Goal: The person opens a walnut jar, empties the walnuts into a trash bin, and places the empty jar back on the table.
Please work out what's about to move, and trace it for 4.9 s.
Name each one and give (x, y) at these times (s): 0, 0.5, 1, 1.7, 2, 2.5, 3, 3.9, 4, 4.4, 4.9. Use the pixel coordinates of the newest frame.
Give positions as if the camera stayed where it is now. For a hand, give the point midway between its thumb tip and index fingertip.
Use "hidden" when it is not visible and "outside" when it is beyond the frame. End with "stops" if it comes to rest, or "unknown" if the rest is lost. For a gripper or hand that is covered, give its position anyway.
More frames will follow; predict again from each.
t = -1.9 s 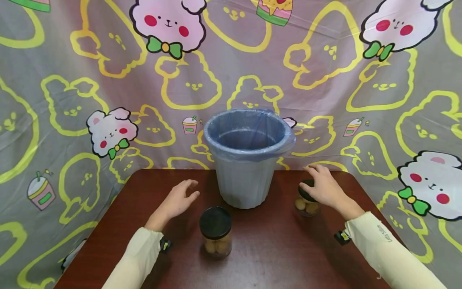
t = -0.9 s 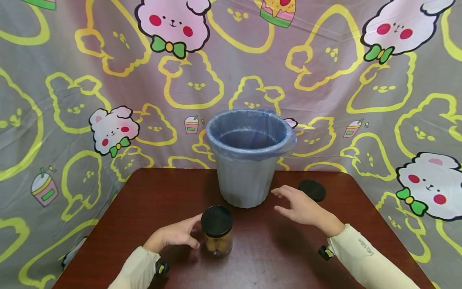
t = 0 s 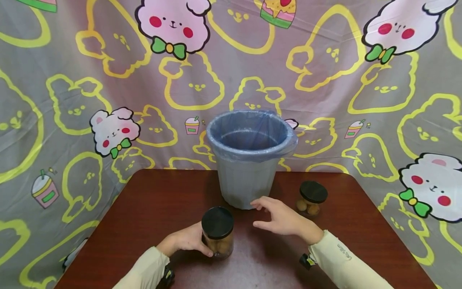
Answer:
clear plastic jar of walnuts: (219, 240) (222, 239) (226, 237) (232, 230) (234, 227) (240, 222) (245, 221) (251, 222) (251, 222) (252, 222) (252, 228)
black round jar lid: (217, 222) (222, 221) (231, 218) (239, 212) (243, 210) (251, 205) (256, 204) (263, 205) (264, 206) (264, 206) (264, 211)
left hand: (218, 238) (220, 234) (225, 232) (229, 228) (232, 229) (238, 226) (243, 226) (251, 227) (251, 228) (252, 228) (252, 233)
right hand: (252, 216) (241, 218) (242, 215) (243, 216) (245, 212) (250, 205) (254, 201) (258, 206) (258, 207) (258, 207) (257, 213)

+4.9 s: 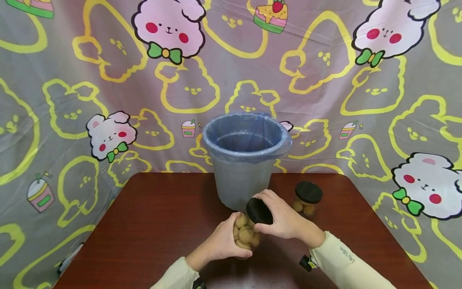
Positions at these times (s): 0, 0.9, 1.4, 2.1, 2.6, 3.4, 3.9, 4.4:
clear plastic jar of walnuts: (248, 229) (247, 222) (246, 221) (244, 225) (245, 220) stops
left hand: (249, 234) (246, 227) stops
right hand: (253, 213) (252, 204) (252, 203) (251, 211) (254, 201) (253, 209) stops

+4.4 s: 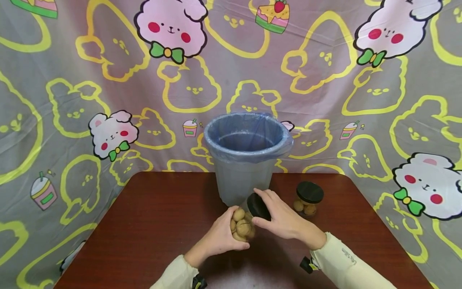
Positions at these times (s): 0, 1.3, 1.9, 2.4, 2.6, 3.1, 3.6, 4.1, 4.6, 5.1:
clear plastic jar of walnuts: (245, 221) (244, 219) (244, 222) (243, 225) (243, 224) (244, 222) (243, 226) (242, 225) (238, 220) (231, 216)
black round jar lid: (260, 207) (258, 205) (259, 209) (259, 212) (259, 211) (259, 209) (260, 212) (264, 210) (272, 206) (277, 206)
left hand: (245, 227) (244, 224) (244, 229) (243, 231) (244, 230) (245, 229) (243, 232) (243, 232) (236, 228) (229, 222)
right hand: (253, 204) (252, 201) (252, 206) (251, 210) (251, 209) (251, 206) (251, 210) (256, 206) (264, 203) (269, 204)

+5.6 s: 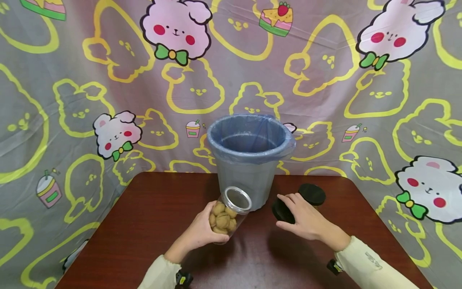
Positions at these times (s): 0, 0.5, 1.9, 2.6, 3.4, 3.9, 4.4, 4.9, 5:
clear plastic jar of walnuts: (227, 214) (226, 214) (225, 214) (226, 213) (225, 211) (226, 211) (225, 210) (222, 206) (221, 206)
black round jar lid: (284, 212) (290, 219) (295, 232) stops
left hand: (225, 220) (223, 220) (223, 220) (224, 219) (223, 218) (224, 217) (223, 216) (219, 213) (219, 213)
right hand: (277, 210) (282, 218) (288, 231) (285, 232) (281, 233) (281, 233) (280, 232) (281, 219) (281, 217)

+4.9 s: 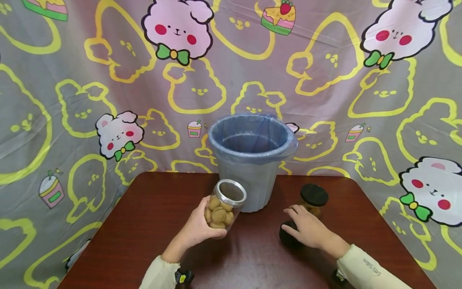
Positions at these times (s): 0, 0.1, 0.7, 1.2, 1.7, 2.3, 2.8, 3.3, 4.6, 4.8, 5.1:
clear plastic jar of walnuts: (223, 207) (222, 207) (216, 192) (212, 182) (211, 175) (211, 169) (205, 161) (202, 148) (205, 128) (207, 125) (208, 124)
left hand: (221, 214) (220, 213) (214, 200) (211, 190) (210, 183) (209, 178) (204, 169) (201, 157) (200, 137) (200, 134) (199, 129)
right hand: (283, 219) (283, 218) (289, 193) (297, 168) (297, 140) (282, 128) (281, 126) (280, 130) (283, 132) stops

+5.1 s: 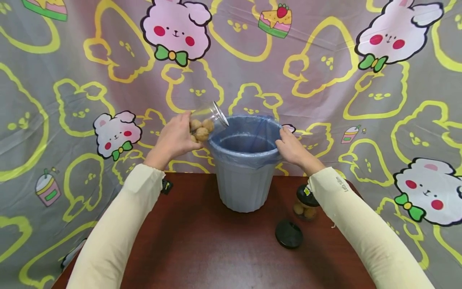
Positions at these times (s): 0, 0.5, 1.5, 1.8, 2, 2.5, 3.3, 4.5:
clear plastic jar of walnuts: (206, 124) (209, 125) (212, 128) (213, 128) (214, 127) (217, 128) (224, 129) (225, 125)
left hand: (197, 129) (200, 129) (202, 129) (203, 129) (204, 129) (205, 126) (211, 120) (213, 116)

